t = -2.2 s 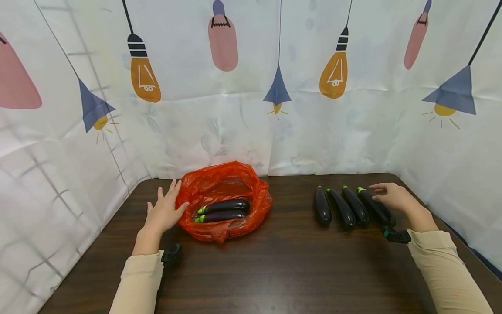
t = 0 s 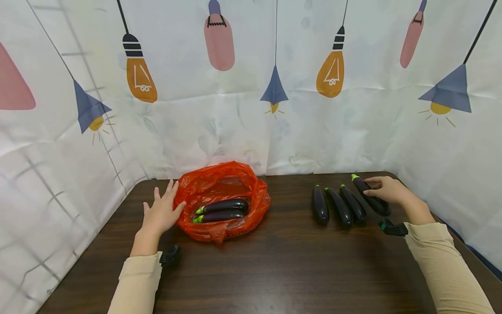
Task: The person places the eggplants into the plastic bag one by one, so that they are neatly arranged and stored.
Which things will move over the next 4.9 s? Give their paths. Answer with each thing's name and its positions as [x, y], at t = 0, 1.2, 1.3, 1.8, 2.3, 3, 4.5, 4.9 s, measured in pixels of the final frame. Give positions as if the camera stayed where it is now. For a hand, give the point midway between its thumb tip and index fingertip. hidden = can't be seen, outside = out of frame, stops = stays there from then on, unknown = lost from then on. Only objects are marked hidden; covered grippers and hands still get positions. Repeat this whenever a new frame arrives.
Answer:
dark purple eggplant: [371, 194] [338, 189] [334, 189] [315, 189] [298, 188] [270, 187] [232, 191] [221, 190]
right hand: [360, 187] [325, 185] [322, 185] [304, 186] [286, 185] [259, 186] [222, 192] [213, 191]

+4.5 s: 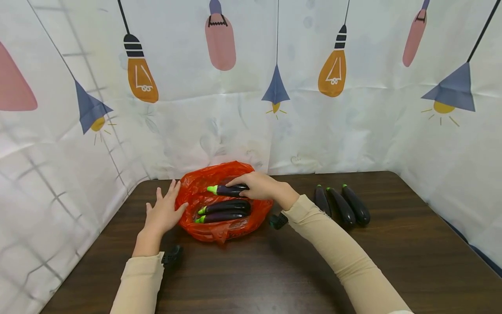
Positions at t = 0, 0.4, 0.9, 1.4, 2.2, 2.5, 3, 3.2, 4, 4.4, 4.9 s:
dark purple eggplant: [234, 191] [223, 191] [223, 192] [224, 194] stops
right hand: [224, 192] [214, 191] [214, 193] [214, 194] [213, 195] [214, 196] [214, 198] [214, 198] [218, 195] [221, 195] [224, 199]

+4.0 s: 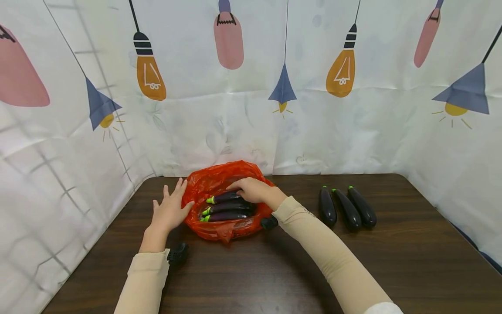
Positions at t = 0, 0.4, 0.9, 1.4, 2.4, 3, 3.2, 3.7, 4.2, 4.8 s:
right hand: [223, 193] [226, 194] [229, 198] [248, 196] [305, 194] [341, 190] [348, 190] [353, 194] [354, 198] [357, 196]

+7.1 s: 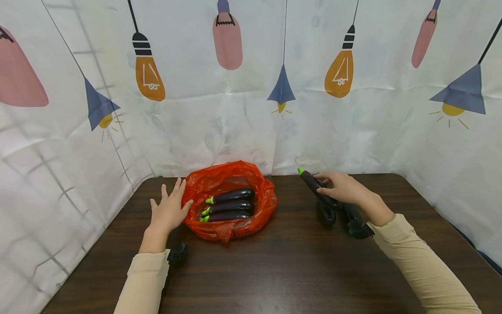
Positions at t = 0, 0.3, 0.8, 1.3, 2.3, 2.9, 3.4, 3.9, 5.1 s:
dark purple eggplant: [319, 189] [307, 187] [294, 186] [278, 183] [251, 180] [234, 180] [228, 183] [229, 184] [231, 186]
right hand: [309, 185] [298, 184] [284, 182] [268, 180] [241, 179] [228, 179] [222, 181] [220, 183] [224, 185]

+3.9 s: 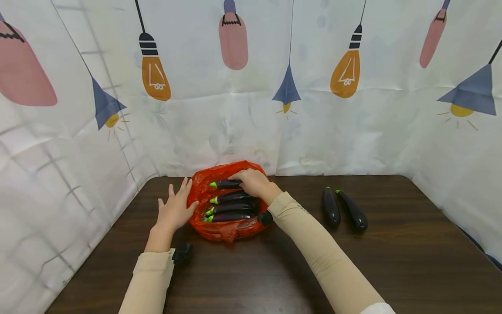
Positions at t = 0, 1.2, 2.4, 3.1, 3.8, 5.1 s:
right hand: [225, 182] [229, 185] [233, 184] [239, 183] [249, 189] [305, 194]

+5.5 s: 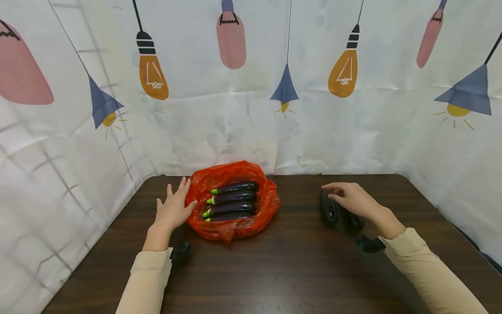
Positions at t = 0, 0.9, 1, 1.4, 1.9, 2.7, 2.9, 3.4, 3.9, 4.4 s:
dark purple eggplant: [352, 215] [352, 215] [352, 215] [350, 208] [350, 209] [351, 205] [351, 202] [337, 196] [318, 195] [304, 194]
right hand: [320, 194] [342, 198] [343, 199] [343, 202] [343, 203] [343, 198] [341, 195] [326, 191] [307, 191] [293, 190]

